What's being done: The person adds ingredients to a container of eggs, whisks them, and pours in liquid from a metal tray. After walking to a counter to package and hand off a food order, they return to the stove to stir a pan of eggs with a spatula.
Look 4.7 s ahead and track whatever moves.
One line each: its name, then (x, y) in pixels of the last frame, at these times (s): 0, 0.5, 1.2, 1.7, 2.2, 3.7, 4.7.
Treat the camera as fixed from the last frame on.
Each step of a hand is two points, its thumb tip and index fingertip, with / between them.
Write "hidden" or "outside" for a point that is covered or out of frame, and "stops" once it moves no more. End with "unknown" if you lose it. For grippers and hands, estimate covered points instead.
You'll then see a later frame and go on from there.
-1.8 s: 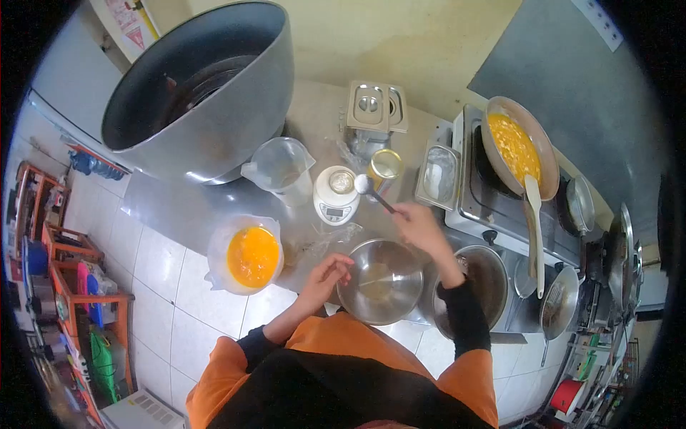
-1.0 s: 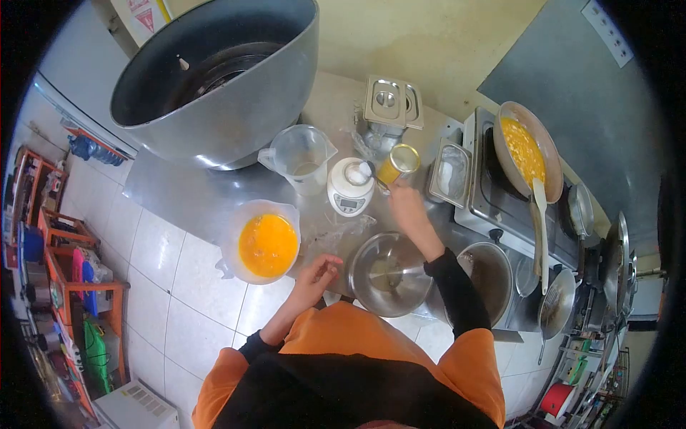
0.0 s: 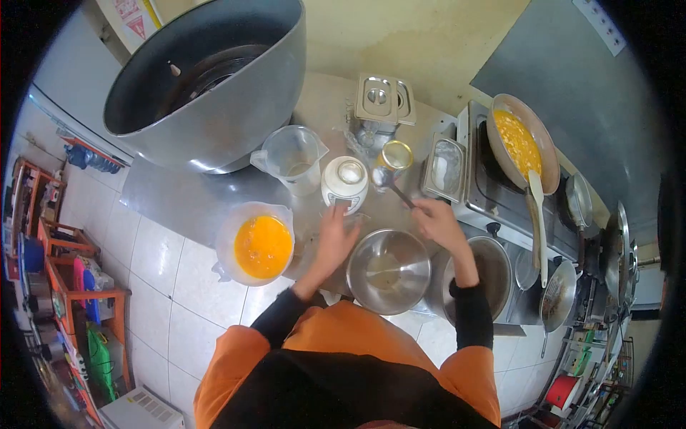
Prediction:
black-handled measuring spoon: (400, 194) (387, 191) (375, 182) (425, 202) (459, 215) (453, 202) (456, 190)
small clear round lid: (349, 172) (349, 172) (349, 172) (349, 172) (351, 169) (238, 230) (350, 176)
left hand: (357, 225)/(349, 205) (347, 231)/(340, 213) (329, 265)/(330, 254) (339, 248)/(334, 235) (361, 180)/(345, 162) (243, 241)/(259, 210) (362, 189)/(352, 164)
right hand: (417, 213)/(410, 206) (400, 205)/(398, 192) (387, 195)/(385, 188) (439, 223)/(435, 212) (468, 238)/(465, 228) (466, 227)/(461, 215) (466, 208)/(463, 196)

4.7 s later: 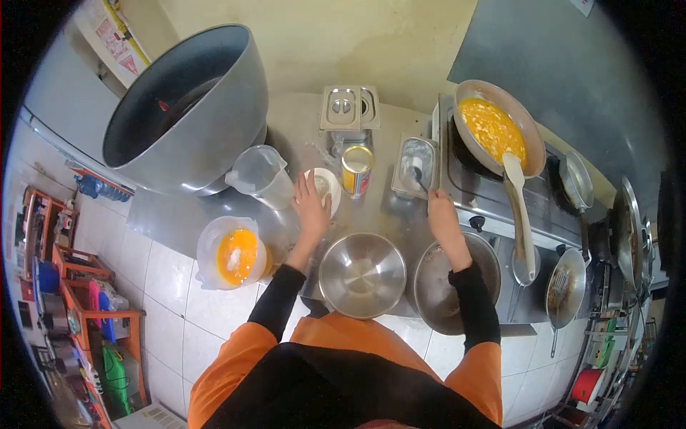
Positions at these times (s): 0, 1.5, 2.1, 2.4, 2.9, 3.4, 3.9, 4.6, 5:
black-handled measuring spoon: (423, 187) (374, 230) (403, 217) (390, 191) (320, 185) (316, 198) (344, 171) (390, 203) (385, 198)
yellow tin can: (356, 169) (358, 213) (366, 199) (373, 198) (362, 198) stops
left hand: (326, 197)/(311, 174) (376, 226)/(346, 193) (381, 213)/(352, 177) (387, 211)/(353, 175) (321, 282)/(323, 261) (305, 285)/(306, 266) (311, 286)/(313, 266) (319, 211)/(303, 192) (318, 241)/(310, 223)
right hand: (436, 203)/(432, 192) (373, 239)/(375, 237) (418, 220)/(404, 225) (406, 192)/(391, 196) (323, 189)/(321, 188) (328, 211)/(323, 208) (357, 165)/(354, 177) (397, 198)/(392, 207) (376, 192)/(377, 195)

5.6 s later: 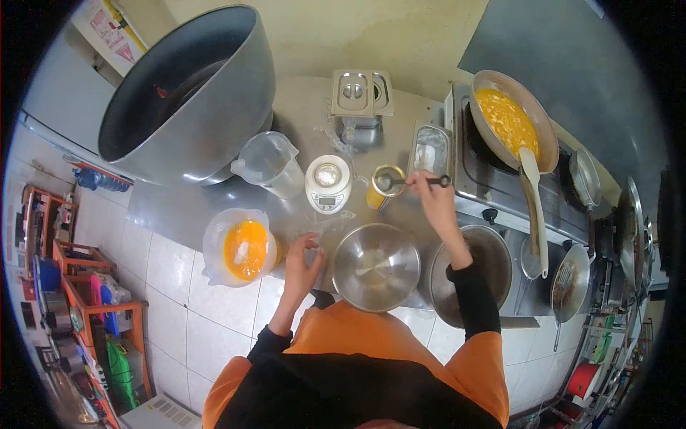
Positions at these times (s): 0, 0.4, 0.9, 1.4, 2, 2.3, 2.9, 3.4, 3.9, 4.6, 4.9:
black-handled measuring spoon: (409, 182) (421, 184) (333, 189) (377, 173) (433, 202) (428, 200) (422, 201) (427, 197) (434, 197) (404, 213) (440, 185)
small clear round lid: (328, 174) (328, 174) (328, 174) (328, 174) (329, 173) (329, 185) (222, 253) (221, 250) (216, 245) (272, 227) (385, 180)
left hand: (321, 254)/(316, 237) (323, 256)/(318, 238) (307, 264)/(301, 248) (321, 247)/(307, 228) (337, 186)/(312, 161) (339, 201)/(313, 171) (215, 267)/(220, 233) (217, 254)/(225, 223) (217, 265)/(208, 222) (284, 249)/(251, 206) (392, 197)/(375, 160)
right hand: (417, 175)/(411, 181) (440, 181)/(427, 187) (342, 206)/(333, 196) (387, 180)/(380, 177) (445, 203)/(431, 203) (444, 200)/(430, 201) (443, 204)/(429, 205) (446, 203)/(432, 204) (451, 207)/(439, 205) (414, 232)/(411, 225) (440, 199)/(442, 191)

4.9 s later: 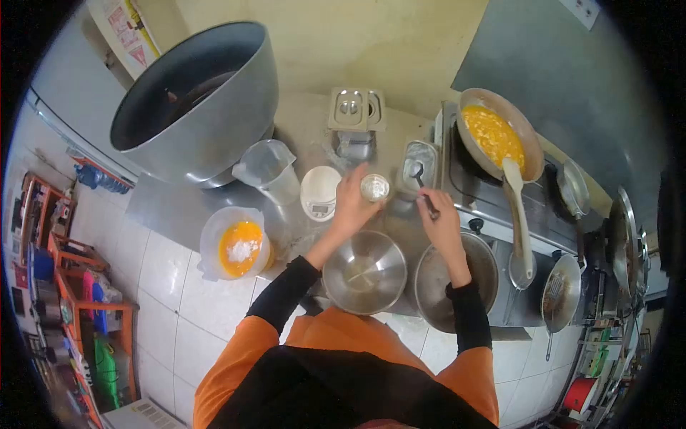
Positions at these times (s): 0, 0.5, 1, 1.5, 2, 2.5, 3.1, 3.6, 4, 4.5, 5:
black-handled measuring spoon: (423, 190) (420, 178) (416, 167) hidden hidden hidden hidden hidden hidden hidden hidden
left hand: (379, 202)/(364, 167) (383, 204)/(369, 173) (381, 206)/(364, 175) (380, 197)/(362, 168) (292, 301)/(292, 278) (253, 322)/(245, 308) (230, 334)/(224, 330) (125, 355)/(123, 340) (57, 277)/(58, 258) (61, 281)/(65, 275) (54, 261)/(58, 259)
right hand: (423, 203)/(425, 195) (408, 164)/(403, 146) (390, 179)/(382, 172) (385, 161)/(383, 149) (353, 116)/(354, 114) (368, 101)/(375, 98) (271, 213)/(272, 198) (112, 220)/(114, 208) (65, 222)/(60, 210) (98, 245)/(98, 239) (96, 208)/(99, 208)

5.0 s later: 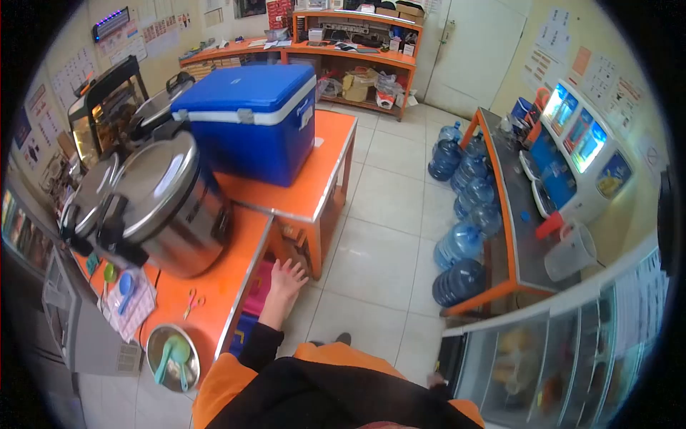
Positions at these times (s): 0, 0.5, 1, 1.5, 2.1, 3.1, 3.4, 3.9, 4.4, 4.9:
left hand: (277, 259)/(290, 259) (292, 251)/(303, 249) (324, 180)/(323, 184) (338, 159)/(333, 163) (303, 111)/(307, 117) (197, 92)/(196, 96) (188, 95)/(186, 100) (192, 65)/(192, 65) (201, 57)/(200, 59) (204, 52)/(204, 54)
right hand: (418, 370)/(419, 368) (404, 181)/(403, 181) (433, 153)/(433, 157) (346, 86)/(345, 88) (303, 80)/(304, 83) (241, 71)/(243, 74) (226, 69)/(227, 72) (217, 65)/(215, 67) (217, 47)/(220, 48) (222, 40)/(226, 40)

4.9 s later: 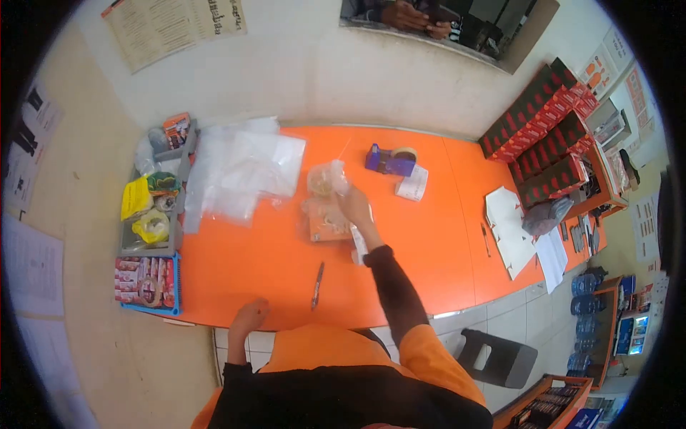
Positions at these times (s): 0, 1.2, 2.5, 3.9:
plastic bag with food box, cup and receipt: (329, 206) (422, 223) (413, 27) hidden
left hand: (270, 310)/(266, 307) (370, 203)/(400, 199) (385, 44)/(351, 10) (416, 359)/(427, 357)
right hand: (333, 198)/(342, 186) (467, 180)/(459, 160) outside (425, 360)/(426, 357)

